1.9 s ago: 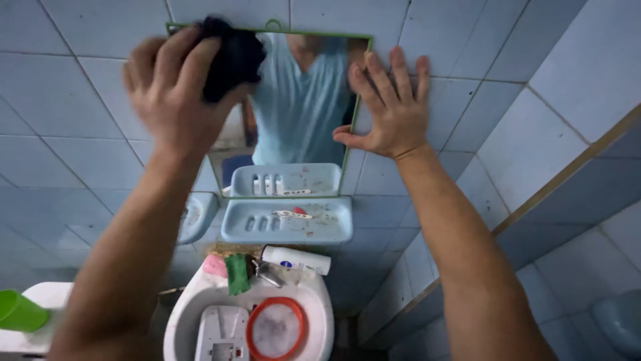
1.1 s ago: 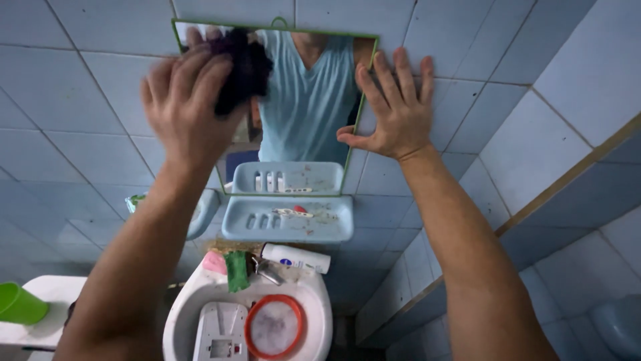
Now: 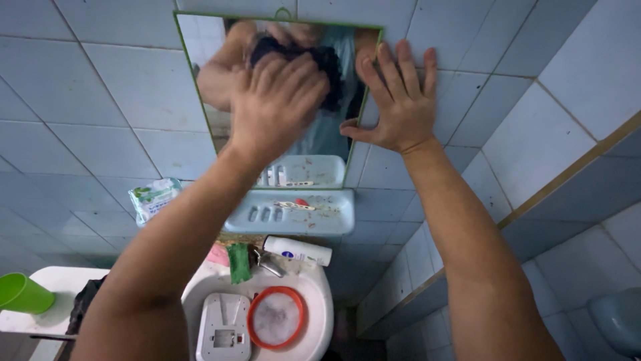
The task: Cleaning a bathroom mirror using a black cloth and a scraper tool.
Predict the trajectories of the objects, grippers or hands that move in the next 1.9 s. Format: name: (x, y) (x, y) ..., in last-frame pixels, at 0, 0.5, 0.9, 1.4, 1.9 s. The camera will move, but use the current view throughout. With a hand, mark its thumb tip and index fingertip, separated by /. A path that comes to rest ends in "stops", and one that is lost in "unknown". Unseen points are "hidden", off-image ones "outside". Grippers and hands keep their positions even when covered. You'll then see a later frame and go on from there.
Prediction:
black wiping cloth: (303, 72) (253, 107) (324, 82) (280, 62) (351, 57)
left hand: (313, 97)/(319, 78) (259, 135)/(257, 109) (319, 104)/(332, 85) (282, 99)/(286, 66) (340, 75)/(356, 53)

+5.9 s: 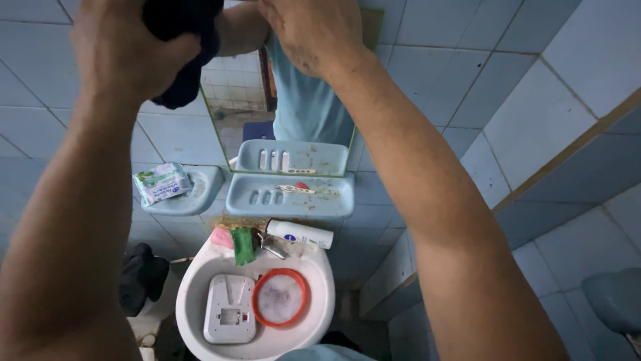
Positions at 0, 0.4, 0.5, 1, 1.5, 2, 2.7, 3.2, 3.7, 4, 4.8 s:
green-framed mirror: (277, 88) (273, 94) (272, 99) (253, 144) (212, 210) (236, 284) (248, 280) stops
black wiping cloth: (182, 45) (172, 53) (167, 60) (105, 122) (54, 218) (137, 292) (189, 285) (193, 293) (135, 287) (151, 323) (157, 310)
left hand: (183, 40)/(161, 2) (166, 64)/(153, 9) (157, 71)/(139, 21) (134, 138)/(68, 84) (100, 227)/(73, 200) (154, 298)/(113, 272) (201, 290)/(181, 263) (204, 294)/(187, 269) (149, 292)/(133, 275) (143, 302)/(123, 296) (115, 314)/(122, 310)

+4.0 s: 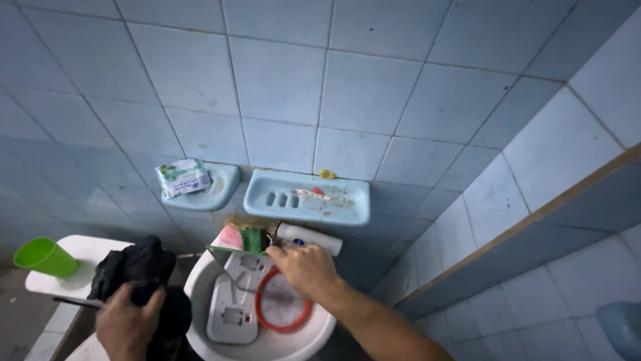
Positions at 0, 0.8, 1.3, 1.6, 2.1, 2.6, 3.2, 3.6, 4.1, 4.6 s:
black wiping cloth: (165, 309) (169, 298) (218, 259) (210, 259) (211, 249) (79, 269) (246, 278) (235, 267) (216, 263) (244, 267)
left hand: (160, 287)/(141, 279) (129, 298)/(135, 295) (256, 277)/(255, 259) (232, 278)/(243, 260) (240, 280)/(249, 264) (100, 313)/(63, 305) (257, 295)/(256, 256) (243, 286)/(242, 255) (227, 280)/(218, 250) (252, 283)/(249, 252)
right hand: (278, 258)/(275, 254) (277, 259)/(281, 258) (280, 263)/(282, 264) (274, 266)/(283, 264) (278, 262)/(288, 264) stops

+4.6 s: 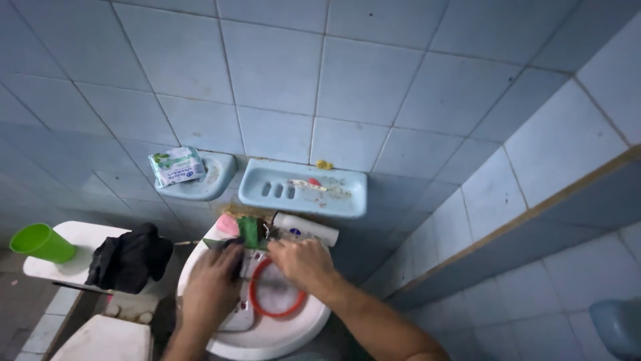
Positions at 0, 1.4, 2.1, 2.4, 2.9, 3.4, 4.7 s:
black wiping cloth: (232, 261) (202, 298) (206, 273) (276, 272) (295, 264) (292, 264) (258, 291)
left hand: (240, 277)/(237, 245) (210, 271)/(198, 239) (218, 261)/(207, 232) (280, 286)/(277, 248) (306, 282)/(303, 259) (302, 283)/(300, 257) (269, 282)/(268, 246)
right hand: (268, 256)/(276, 253) (265, 256)/(274, 254) (305, 262)/(306, 250) (301, 264)/(299, 257) stops

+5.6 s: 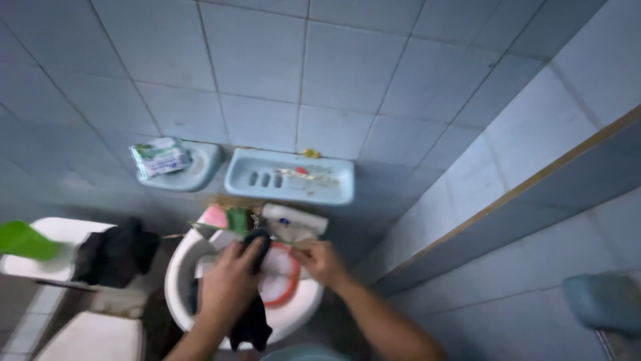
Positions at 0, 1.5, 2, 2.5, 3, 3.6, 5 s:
green-framed mirror: (245, 254) (237, 254) (242, 249) (256, 244) (264, 251) (257, 253) (247, 258)
black wiping cloth: (248, 296) (195, 265) (206, 267) (187, 268) (195, 257) (197, 260) (206, 256)
left hand: (261, 273)/(260, 240) (188, 251)/(186, 228) (198, 257)/(198, 235) (195, 258)/(189, 235) (199, 255)/(192, 235) (200, 257)/(202, 232) (210, 256)/(205, 232)
right hand: (292, 253)/(291, 248) (263, 254)/(248, 236) (237, 252)/(243, 251) (292, 226)/(290, 215) (322, 239)/(322, 236) (316, 250)/(315, 248) (295, 257)/(297, 249)

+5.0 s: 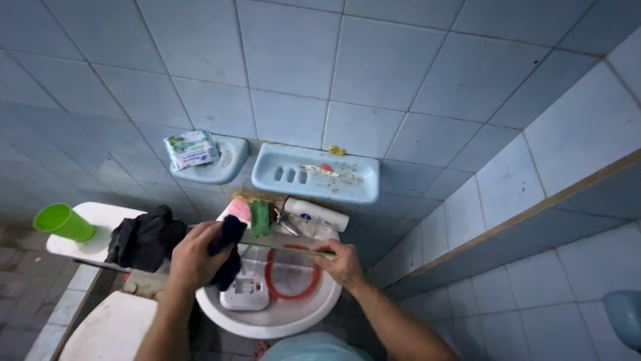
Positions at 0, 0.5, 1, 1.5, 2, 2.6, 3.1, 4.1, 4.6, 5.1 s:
black wiping cloth: (226, 251) (299, 287) (215, 268) (315, 285) (276, 319) (287, 271) (235, 254) (235, 259) (309, 264) (298, 261)
left hand: (230, 251)/(226, 227) (317, 272)/(331, 254) (219, 254)/(228, 227) (308, 267)/(311, 242) (252, 320)/(260, 301) (289, 274)/(288, 248) (243, 262)/(235, 236) (238, 254)/(231, 234) (315, 274)/(313, 252) (297, 275)/(300, 252)
right hand: (313, 257)/(316, 249) (325, 252)/(321, 254) (318, 254)/(315, 249) (322, 253)/(319, 251) (317, 251)/(314, 247) stops

